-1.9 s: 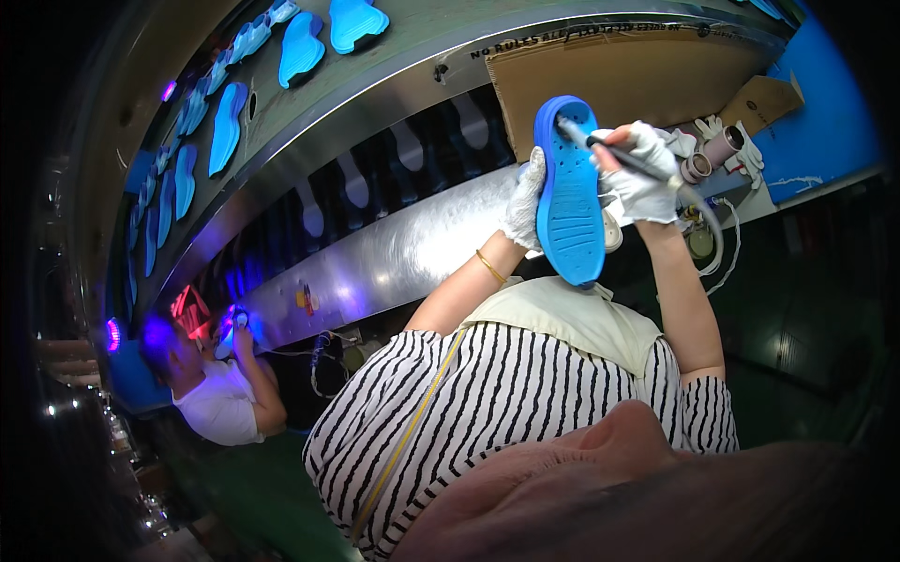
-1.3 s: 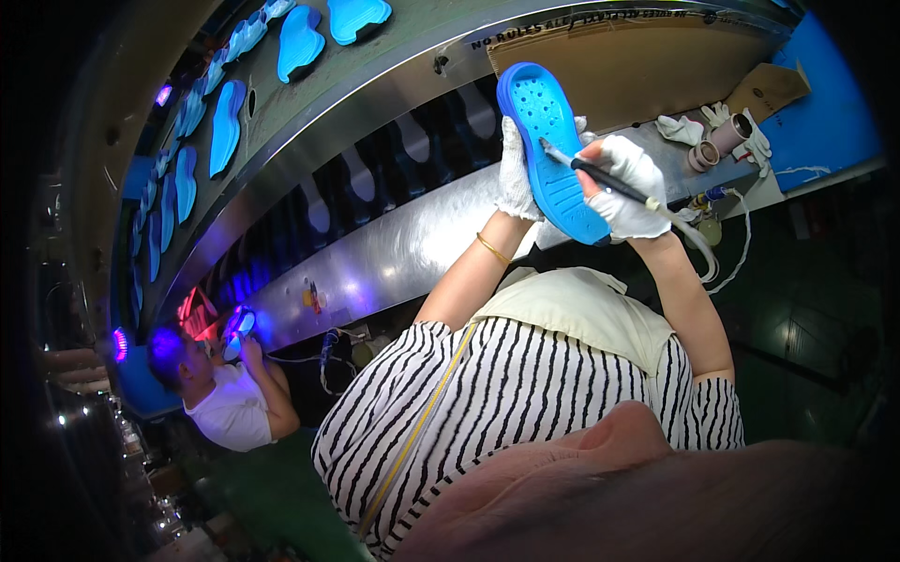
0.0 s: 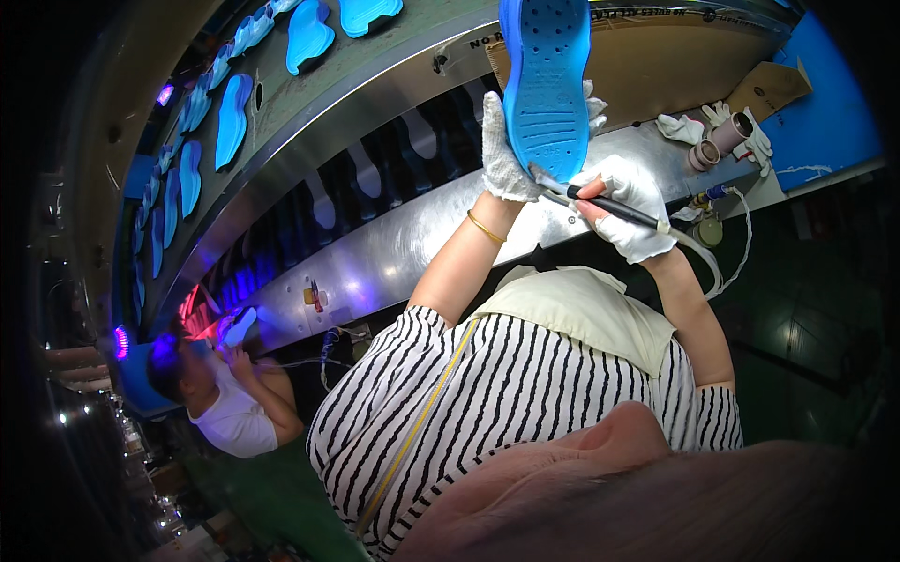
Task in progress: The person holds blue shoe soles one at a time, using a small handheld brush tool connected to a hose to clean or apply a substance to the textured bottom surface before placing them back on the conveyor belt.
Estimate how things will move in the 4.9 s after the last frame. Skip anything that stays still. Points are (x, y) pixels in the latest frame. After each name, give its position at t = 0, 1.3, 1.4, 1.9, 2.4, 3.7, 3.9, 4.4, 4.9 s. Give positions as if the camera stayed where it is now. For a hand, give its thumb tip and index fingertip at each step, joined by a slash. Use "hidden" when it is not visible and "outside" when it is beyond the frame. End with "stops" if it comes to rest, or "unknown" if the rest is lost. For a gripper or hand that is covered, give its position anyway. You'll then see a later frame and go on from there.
black brush with hose: (605, 205) (628, 181) (636, 184) (613, 230) (648, 180) (669, 176) (668, 236) (701, 141) (658, 216)
blue shoe sole: (547, 81) (619, 144) (617, 147) (593, 106) (588, 119) (598, 147) (595, 145) (598, 169) (577, 162)
left hand: (482, 89)/(568, 74) (605, 104)/(614, 119) (603, 107)/(612, 117) (543, 81)/(613, 100) (537, 102)/(602, 109) (556, 133)/(612, 149) (547, 128)/(601, 141) (538, 143)/(613, 157) (552, 138)/(573, 141)
right hand: (583, 210)/(588, 200) (611, 202)/(611, 192) (617, 205)/(617, 195) (586, 243)/(584, 233) (626, 171)/(626, 166) (668, 174)/(658, 167) (651, 239)/(652, 227) (679, 136)/(682, 126) (652, 201)/(645, 210)

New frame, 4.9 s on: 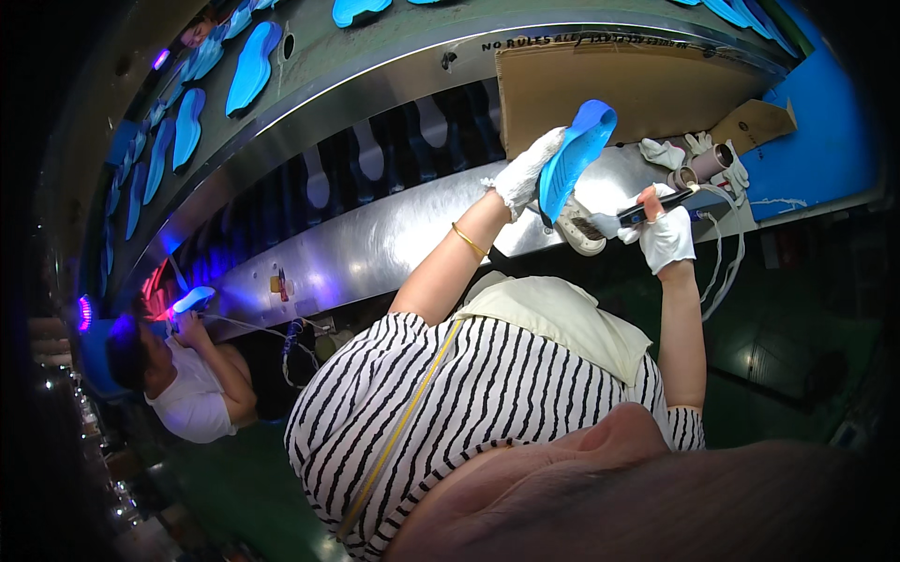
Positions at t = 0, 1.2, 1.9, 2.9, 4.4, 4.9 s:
black brush with hose: (650, 208) (714, 220) (679, 206) (674, 207) (590, 209) (619, 223)
blue shoe sole: (577, 157) outside stops
blue shoe sole: outside outside outside (372, 52) (552, 199) (561, 178)
blue shoe sole: (360, 8) (360, 8) (306, 41) (303, 34) stops
left hand: (561, 130)/(576, 137) (611, 7)/(614, 9) (399, 36)/(375, 21) (250, 48)/(288, 39) (508, 124)/(562, 143) (513, 156)/(575, 159)
right hand: (646, 194)/(638, 202) (727, 214)/(707, 197) (682, 191)/(660, 187) (650, 199)/(656, 188) (577, 206)/(587, 200) (601, 223)/(606, 213)

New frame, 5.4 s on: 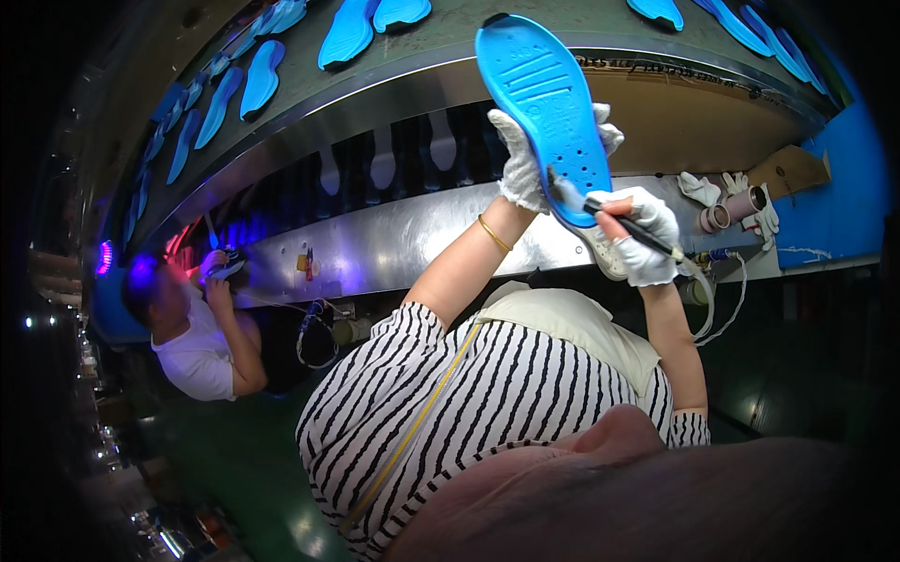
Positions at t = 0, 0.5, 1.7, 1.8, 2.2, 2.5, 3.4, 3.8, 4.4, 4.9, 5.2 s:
black brush with hose: (622, 222) (640, 219) (655, 222) (658, 224) (667, 221) (654, 215) (670, 227) (634, 245) (627, 246) (636, 269) (620, 251)
blue shoe sole: (548, 119) (570, 112) (603, 154) (601, 147) (576, 182) (616, 217) (620, 176) (617, 147) (609, 121) (611, 123) (641, 154)
left hand: (481, 119)/(596, 105) (493, 118)/(613, 98) (615, 107)/(618, 132) (608, 101)/(616, 130) (564, 141)/(602, 158) (591, 163)/(625, 188) (562, 138)/(635, 154) (562, 131)/(632, 145) (551, 106)/(627, 116) (554, 93)/(632, 119) (604, 111)/(641, 145)
right hand: (600, 217)/(603, 213) (629, 217)/(634, 212) (640, 226)/(641, 219) (642, 229)/(643, 223) (649, 214)/(662, 209) (639, 199)/(651, 193) (655, 221)/(662, 219) (621, 236)/(631, 232) (610, 242)/(615, 237) (610, 267)/(619, 255) (605, 251)/(610, 245)

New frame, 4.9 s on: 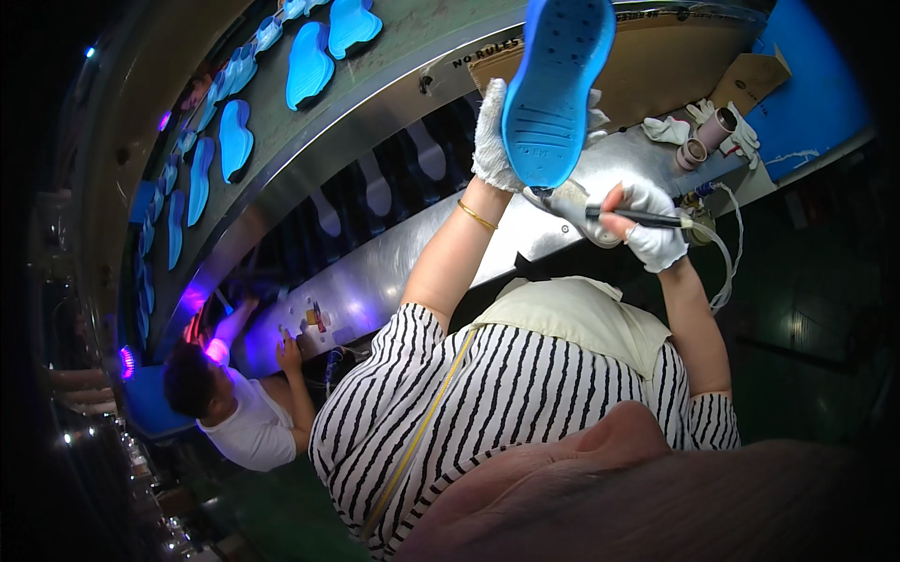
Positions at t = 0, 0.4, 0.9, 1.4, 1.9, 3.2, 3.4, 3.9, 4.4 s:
black brush with hose: (627, 216) (606, 204) (625, 193) (637, 173) (607, 186) (629, 162) (612, 179) (639, 137) (624, 204)
blue shoe sole: (554, 87) (592, 104) (611, 150) (591, 125) (566, 118) (558, 142) (546, 141) (569, 160) (562, 161)
left hand: (491, 78)/(575, 77) (545, 78)/(593, 98) (599, 115)/(604, 128) (557, 90)/(586, 113) (520, 107)/(577, 111) (505, 126)/(566, 129) (494, 123)/(556, 123) (513, 129)/(581, 139) (540, 137)/(556, 136)
right hand: (602, 223)/(607, 209) (593, 209)/(594, 202) (606, 208)/(607, 199) (621, 183)/(626, 175) (586, 182)/(590, 178) (611, 165)/(612, 157) (607, 181)/(603, 177) (622, 134)/(623, 131) (605, 207)/(608, 207)

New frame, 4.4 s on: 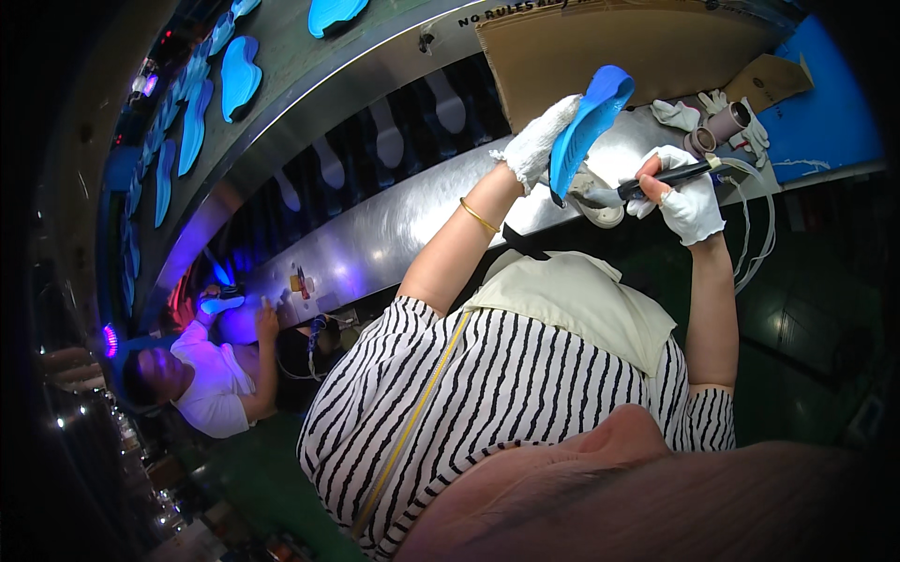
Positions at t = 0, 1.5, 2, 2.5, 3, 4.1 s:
black brush with hose: (658, 180) (674, 167) (689, 152) (622, 128) (587, 198) (586, 199)
blue shoe sole: (588, 129) outside stops
blue shoe sole: outside outside (451, 160) (550, 188) (554, 183) (486, 99)
left hand: (573, 101)/(586, 103) outside (342, 27)/(393, 54) (485, 114)/(565, 114) (493, 114)/(565, 120) (412, 109)/(529, 60)
right hand: (639, 180)/(641, 180) (651, 159)/(655, 146) (675, 145)/(682, 134) (597, 126)/(613, 116) (567, 185)/(577, 171) (560, 199)/(563, 191)

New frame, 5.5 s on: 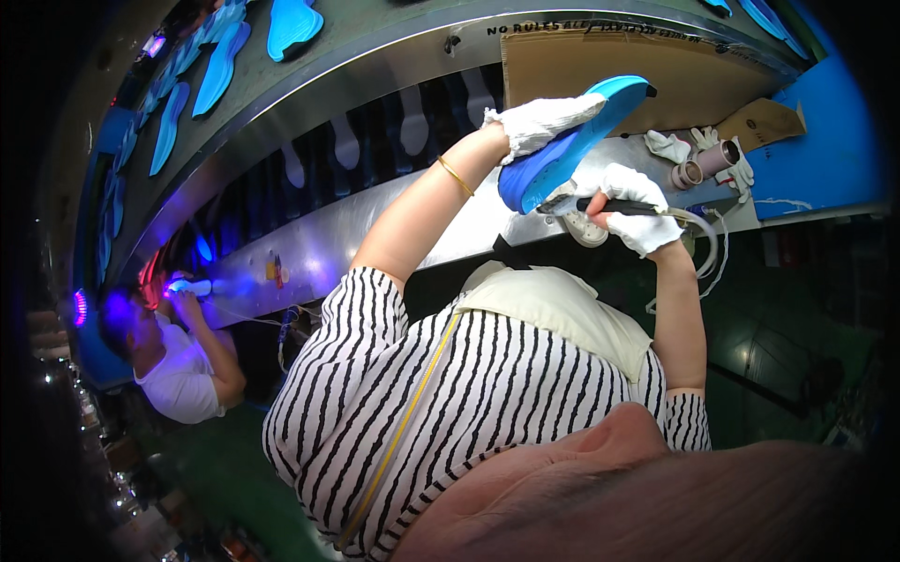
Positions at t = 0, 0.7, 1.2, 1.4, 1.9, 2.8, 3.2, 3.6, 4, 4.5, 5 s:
black brush with hose: (607, 205) (649, 197) (647, 195) (613, 220) (657, 201) (616, 218) (601, 250) (616, 206) (649, 205) (661, 199) (634, 201)
blue shoe sole: (574, 143) (537, 152) (592, 177) (581, 161) (584, 144) (585, 93) (585, 90) (619, 111) (627, 158) (635, 146) (616, 127)
left hand: (602, 107)/(591, 118) (519, 96)/(574, 114) (558, 122)/(608, 140) (539, 110)/(597, 122) (519, 104)/(601, 115) (524, 81)/(601, 87) (523, 60)/(601, 79) (572, 69)/(609, 96) (621, 112)/(622, 131) (606, 93)/(625, 124) (572, 96)/(625, 121)
right hand: (598, 216)/(598, 208) (633, 190)/(644, 181) (618, 185)/(632, 168) (599, 204)/(608, 185) (634, 194)/(641, 185) (601, 219)/(609, 209) (585, 251)/(590, 246) (595, 212)/(600, 205) (618, 220)/(621, 214) (636, 207)/(640, 198) (616, 191)/(619, 186)

